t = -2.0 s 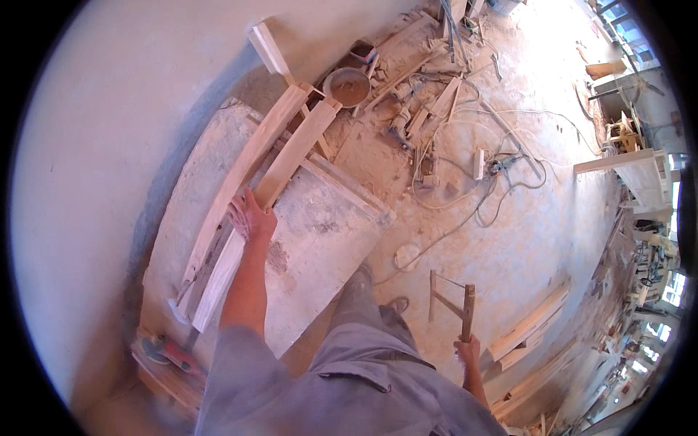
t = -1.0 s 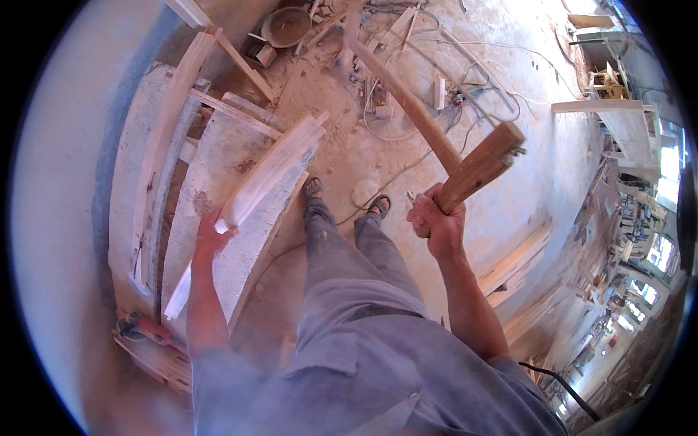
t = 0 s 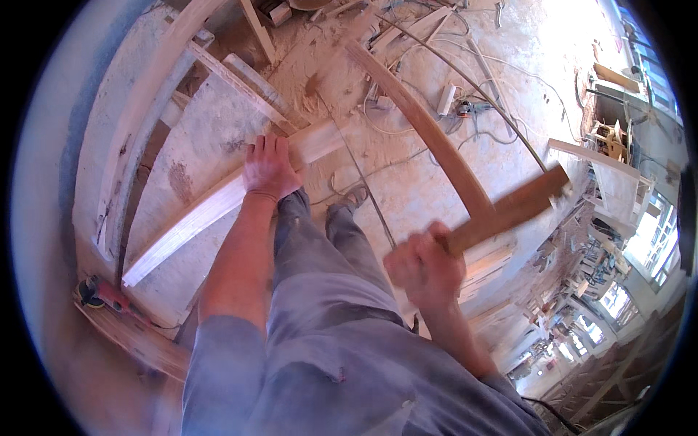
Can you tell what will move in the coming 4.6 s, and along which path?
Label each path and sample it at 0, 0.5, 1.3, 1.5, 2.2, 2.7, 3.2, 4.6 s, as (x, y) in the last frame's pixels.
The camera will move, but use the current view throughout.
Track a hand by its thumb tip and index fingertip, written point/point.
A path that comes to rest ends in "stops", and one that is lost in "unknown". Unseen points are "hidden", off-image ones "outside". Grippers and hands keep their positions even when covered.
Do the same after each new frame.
wooden frame saw: (423, 120) (440, 140) (383, 71) (382, 74) (409, 99) (413, 103) (429, 148) (385, 85)
pale wooden beam: (227, 196) (226, 196) (229, 192) (230, 193) (220, 176) (222, 175) (226, 177) (228, 178)
left hand: (298, 166)/(283, 146) (302, 165)/(284, 144) (302, 167)/(290, 143) (299, 159)/(287, 134) (289, 149)/(276, 121) (294, 155)/(277, 134) (290, 157)/(281, 140) (293, 159)/(284, 138)
right hand: (419, 238)/(432, 252) (449, 269)/(452, 285) (379, 159)/(387, 164) (369, 159)/(384, 171) (401, 193)/(402, 202) (392, 188)/(396, 199) (417, 265)/(421, 273) (362, 172)/(371, 186)

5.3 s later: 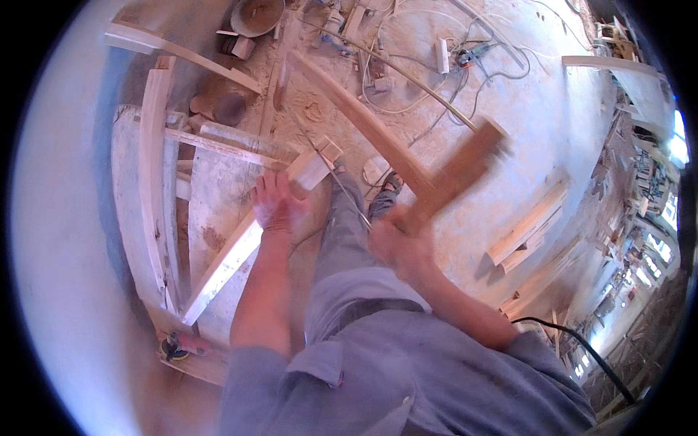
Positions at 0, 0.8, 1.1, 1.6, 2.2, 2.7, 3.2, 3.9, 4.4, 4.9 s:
wooden frame saw: (360, 114) (352, 103) (347, 80) (404, 105) (463, 145) (463, 158) (468, 170) (427, 104) (356, 96) (384, 116)
pale wooden beam: (249, 231) (246, 233) (246, 234) (248, 230) (249, 226) (214, 300) (220, 192) (266, 224) (250, 237) (268, 249)
left hand: (301, 190)/(285, 176) (306, 194)/(289, 176) (301, 190)/(286, 174) (289, 201)/(270, 184) (204, 271)/(207, 265) (155, 367)/(145, 343) (239, 233)/(212, 228) (264, 255)/(244, 237) (284, 210)/(257, 196) (314, 191)/(288, 179)
right hand: (370, 229)/(384, 232) (367, 205)/(379, 213) (360, 170)/(372, 180) (410, 196)/(419, 204) (465, 203)/(471, 217) (472, 201)/(477, 214) (472, 224)/(479, 238) (454, 230)/(462, 238) (410, 197)/(422, 208) (436, 235)/(446, 239)

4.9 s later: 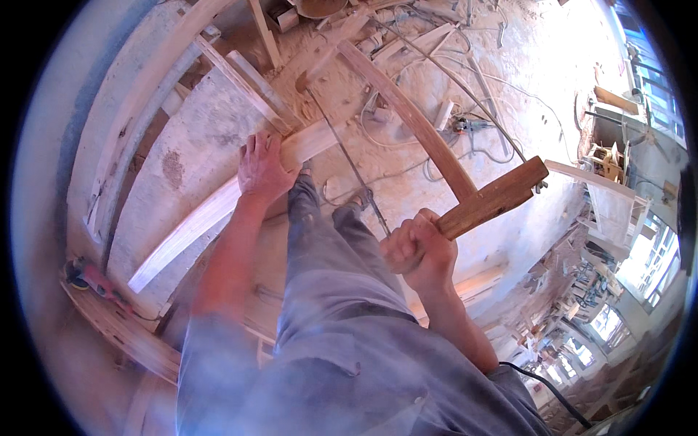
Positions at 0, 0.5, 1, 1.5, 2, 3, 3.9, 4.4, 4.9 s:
wooden frame saw: (410, 113) (385, 83) (412, 111) (418, 124) (408, 101) (410, 107) (417, 152) (407, 145) (390, 119)
pale wooden beam: (224, 199) (225, 198) (225, 196) (225, 197) (226, 196) (228, 180) stops
right hand: (412, 232)/(417, 242) (393, 162)/(402, 181) (436, 224)/(437, 234) (435, 261)/(438, 265) (384, 202)/(397, 212) (401, 197)/(403, 212) (421, 275)/(428, 286) (396, 263)/(405, 268) (375, 221)/(372, 228)

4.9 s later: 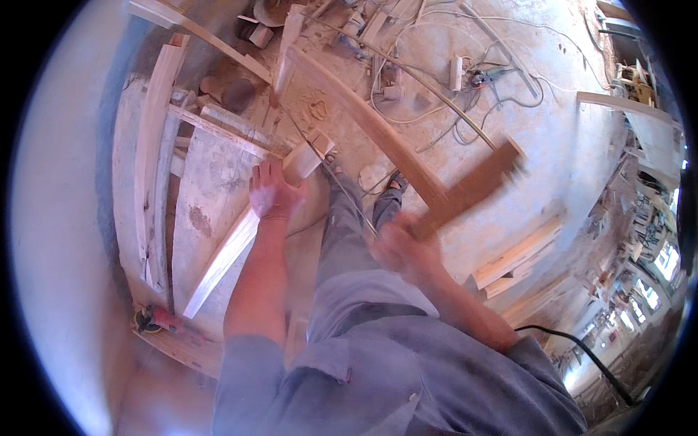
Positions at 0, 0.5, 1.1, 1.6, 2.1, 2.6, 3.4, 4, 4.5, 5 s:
wooden frame saw: (371, 122) (349, 102) (357, 62) (445, 146) (478, 242) (455, 221) (393, 292) (352, 334) (373, 334) (381, 318)
pale wooden beam: (245, 223) (240, 223) (239, 222) (233, 238) (220, 261) (278, 313) (208, 394) (192, 377) (183, 372) (171, 356)
left hand: (297, 178)/(280, 166) (301, 179)/(285, 164) (303, 178)/(287, 164) (308, 175)/(294, 154) (236, 253)/(221, 241) (291, 292)/(273, 277) (226, 378)/(218, 373) (199, 362)/(193, 361) (205, 356)/(190, 357) (211, 355)/(200, 360)
right hand: (380, 236)/(381, 242) (356, 193)/(370, 208) (364, 147)/(375, 163) (460, 188)/(464, 208) (489, 238)/(491, 247) (482, 244)/(480, 261) (380, 308)/(381, 316) (334, 318)/(336, 324) (364, 326)/(365, 329) (396, 331)/(398, 332)

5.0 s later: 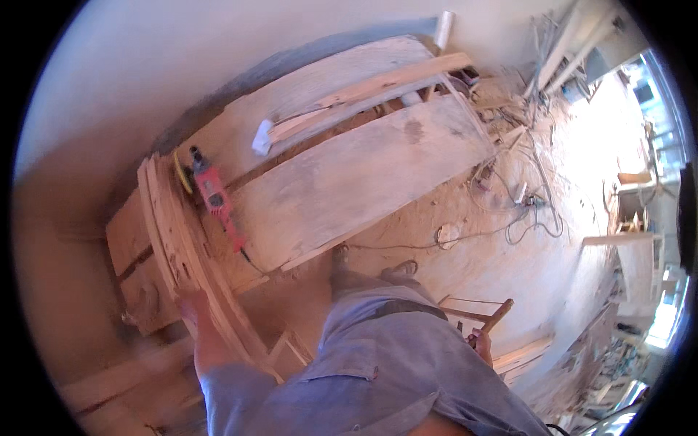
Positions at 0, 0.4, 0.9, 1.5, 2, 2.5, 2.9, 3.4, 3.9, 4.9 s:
wooden frame saw: (464, 315) (465, 311) (489, 289) (499, 242) (526, 183) (546, 124) (534, 133) (530, 143) (525, 141) (515, 160)
wooden beam with dark knots: (371, 87) (371, 87) (370, 89) (389, 107) (399, 154) (407, 156) (420, 161) (440, 159) stops
left hand: (198, 291)/(175, 287) (268, 248)/(244, 235) (370, 110)/(361, 85) (390, 117)/(381, 103) (397, 165)/(392, 147) (410, 158)/(409, 146) (429, 164)/(427, 148) (477, 159)/(475, 145) stops
right hand: (476, 329)/(477, 331) (476, 322)/(476, 323) (489, 315)/(493, 316) (509, 274)/(510, 277) (535, 218)/(538, 220) (553, 168)/(555, 176) (541, 173)/(543, 180) (541, 186)/(545, 192) (538, 182)/(541, 187) (529, 210)/(535, 217)

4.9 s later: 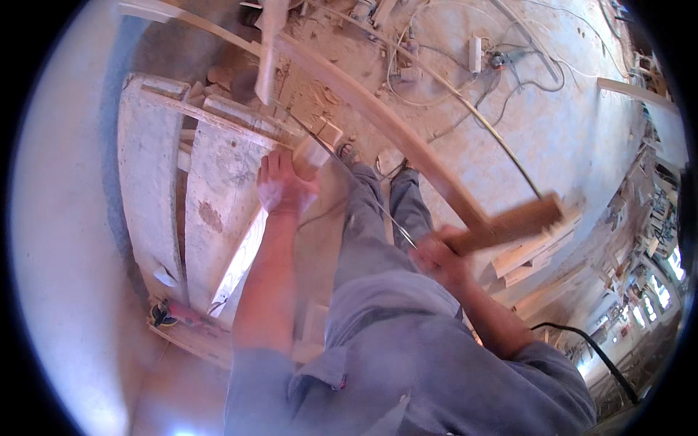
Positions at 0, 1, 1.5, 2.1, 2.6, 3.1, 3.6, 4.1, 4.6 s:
wooden frame saw: (384, 118) (360, 102) (347, 83) (351, 84) (421, 144) (426, 149) (425, 136) (403, 130) (394, 122)
wooden beam with dark knots: (260, 218) (272, 234) (257, 228) (246, 223) (248, 221) (247, 224) (245, 227) (245, 228) (248, 221)
left hand: (312, 170)/(292, 154) (318, 194)/(293, 177) (275, 223)/(255, 217) (310, 175)/(284, 159) (311, 176)/(286, 162) (309, 175)/(285, 161) stops
right hand: (417, 248)/(429, 258) (396, 212)/(406, 224) (392, 189)/(406, 194) (392, 193)/(405, 193) (440, 308)/(434, 310) (442, 289)/(445, 303) (434, 275)/(443, 292) (437, 254)/(437, 271) (413, 246)/(426, 256)

